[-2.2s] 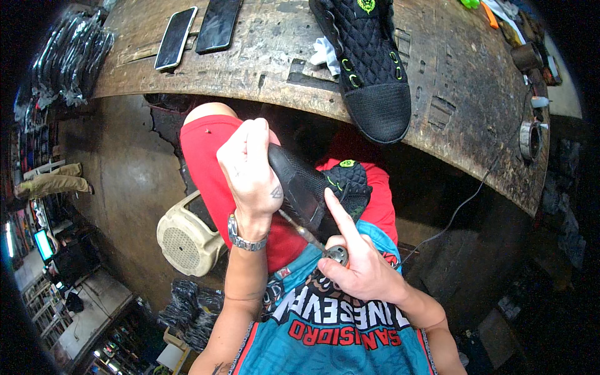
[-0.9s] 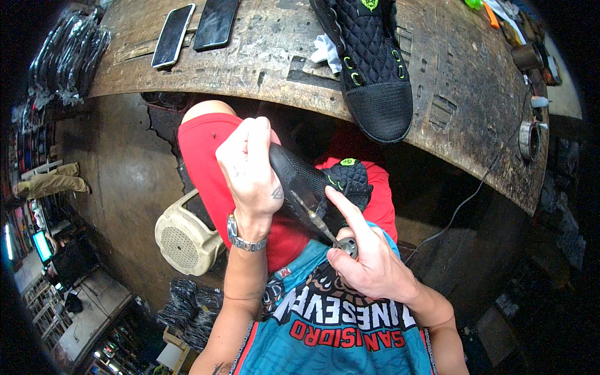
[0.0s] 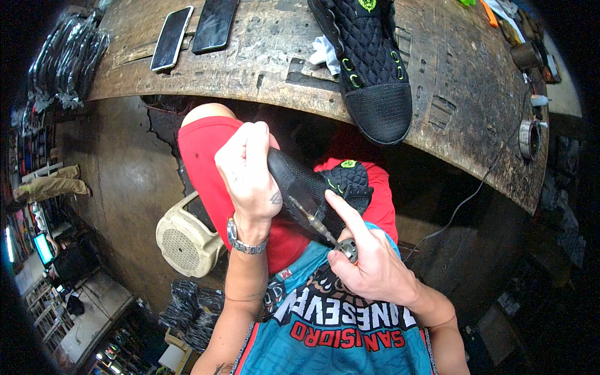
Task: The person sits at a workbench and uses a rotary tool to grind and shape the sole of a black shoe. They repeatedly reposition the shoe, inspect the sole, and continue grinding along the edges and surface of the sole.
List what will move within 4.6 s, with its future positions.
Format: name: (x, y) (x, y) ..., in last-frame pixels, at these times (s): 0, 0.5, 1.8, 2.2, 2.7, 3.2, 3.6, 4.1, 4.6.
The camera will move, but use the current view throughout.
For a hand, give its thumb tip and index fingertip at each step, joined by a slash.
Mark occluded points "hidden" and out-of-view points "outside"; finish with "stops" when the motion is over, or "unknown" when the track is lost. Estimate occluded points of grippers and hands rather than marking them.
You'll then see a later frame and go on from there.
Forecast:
black sneaker with green accents: (314, 196) (313, 196) (313, 195) (313, 196) (315, 196) (318, 212) (322, 206) (323, 207) (326, 204)
orange-handled tool with metal tip: (345, 249) (345, 249) (348, 246) (347, 247) (352, 243) (367, 238) (372, 224) (466, 157) (470, 144)
left hand: (264, 136)/(269, 138) (261, 128)/(269, 144) (261, 129)/(272, 148) (261, 127)/(273, 149) (280, 142)/(280, 140) (295, 119)/(294, 130) (298, 117)/(294, 113) (292, 107)/(296, 124) (303, 104)/(296, 125)
right hand: (337, 257)/(334, 193) (336, 255)/(334, 191) (338, 254)/(336, 191) (338, 253)/(334, 192) (343, 252)/(340, 190) (352, 226)/(346, 177) (357, 223)/(356, 171) (474, 178)/(452, 151) (451, 166)/(460, 125)

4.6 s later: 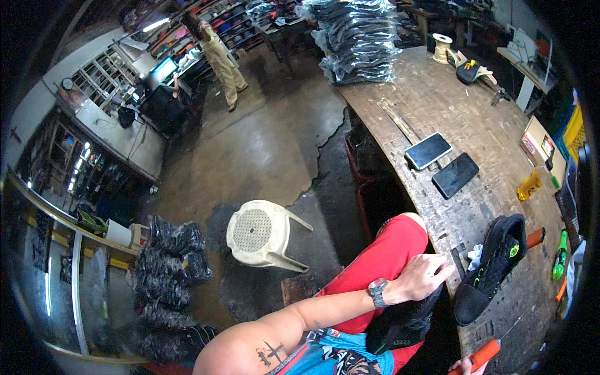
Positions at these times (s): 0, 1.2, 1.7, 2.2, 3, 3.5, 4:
black sneaker with green accents: (404, 322) (421, 316) (419, 317) (414, 314) stops
orange-handled tool with metal tip: (483, 355) (490, 338) stops
white cloth: (474, 256) (474, 256) (474, 256) (494, 329) hidden outside outside
left hand: (451, 269)/(436, 273) (434, 278)/(447, 270) (431, 297)/(447, 269) (429, 285)/(442, 263) (431, 276)/(443, 258) stops
right hand: (465, 358)/(487, 343) (481, 335)/(491, 336) (478, 291)/(488, 282) (491, 244)/(491, 245) unknown

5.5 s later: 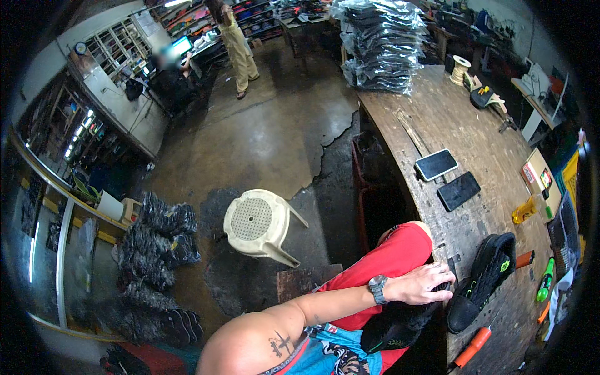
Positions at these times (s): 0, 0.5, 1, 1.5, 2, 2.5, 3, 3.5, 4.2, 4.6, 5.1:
black sneaker with green accents: (403, 321) (401, 326) (408, 317) (408, 310) (404, 307) (396, 321) (394, 324) (395, 323) (411, 312) stops
white cloth: hidden (428, 366) (411, 336) (416, 332) (412, 329) (408, 326) (407, 332) stops
left hand: (447, 298)/(450, 283) (451, 294)/(448, 286) (440, 276)/(437, 281) (440, 273)/(434, 280) (440, 271)/(435, 279) (437, 286)/(436, 281) (442, 283)/(444, 278) (445, 281)/(441, 280) outside outside outside

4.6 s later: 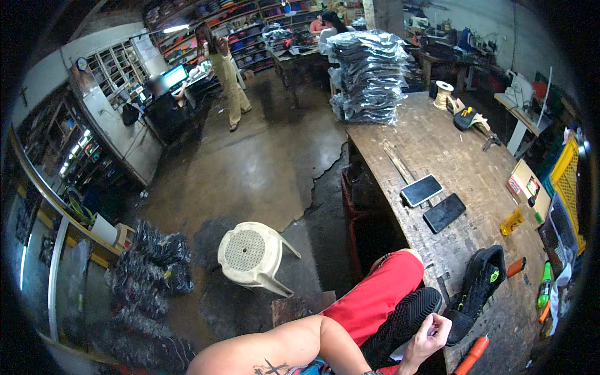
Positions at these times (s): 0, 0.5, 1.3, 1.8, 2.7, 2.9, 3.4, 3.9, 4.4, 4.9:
white cloth: (399, 352) (400, 351) (401, 351) (434, 333) (408, 349) (405, 349) stops
left hand: outside outside outside outside (452, 298)/(434, 301) stops

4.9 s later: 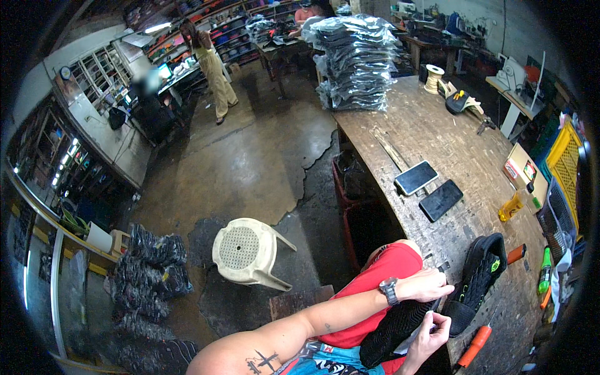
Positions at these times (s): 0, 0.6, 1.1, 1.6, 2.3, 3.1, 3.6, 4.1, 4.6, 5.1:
black sneaker with green accents: (395, 330) (394, 330) (393, 330) (398, 329) (400, 328) (393, 321) (392, 319) (393, 318) (392, 318) (400, 323)
white cloth: (406, 345) (405, 344) (404, 344) (410, 344) (413, 343) (410, 333) (408, 325) (405, 330) (409, 322) (439, 321)
left hand: (452, 288)/(434, 291) (446, 289)/(434, 291) (448, 293)/(438, 291) (419, 317)/(441, 305) (426, 314)/(446, 305) (417, 308)/(437, 295) (413, 310)/(431, 297) stops
right hand: (431, 312)/(430, 318) (430, 312)/(430, 319) (427, 316)/(427, 323) (435, 309)/(436, 313) (442, 302)/(443, 303) (425, 307)/(424, 314) (421, 307)/(420, 314) (418, 310)/(419, 315) (419, 306)/(422, 309) (471, 303)/(469, 305)

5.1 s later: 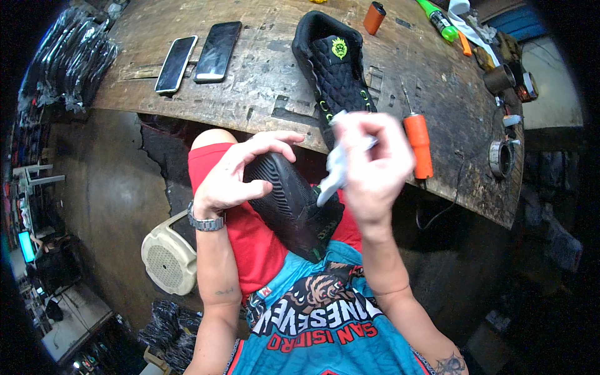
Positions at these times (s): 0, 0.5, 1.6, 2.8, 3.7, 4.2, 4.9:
orange-handled tool with metal tip: (418, 143) (415, 132) (344, 239) (342, 241) (351, 233) stops
white cloth: (336, 167) (355, 114) stops
left hand: (272, 196)/(291, 162) (269, 194)/(290, 160) (286, 197)/(297, 157) stops
right hand: (343, 125)/(343, 128) (406, 143)/(427, 115) (330, 253)/(335, 223) (329, 252)/(334, 225) (340, 244)/(345, 217) stops

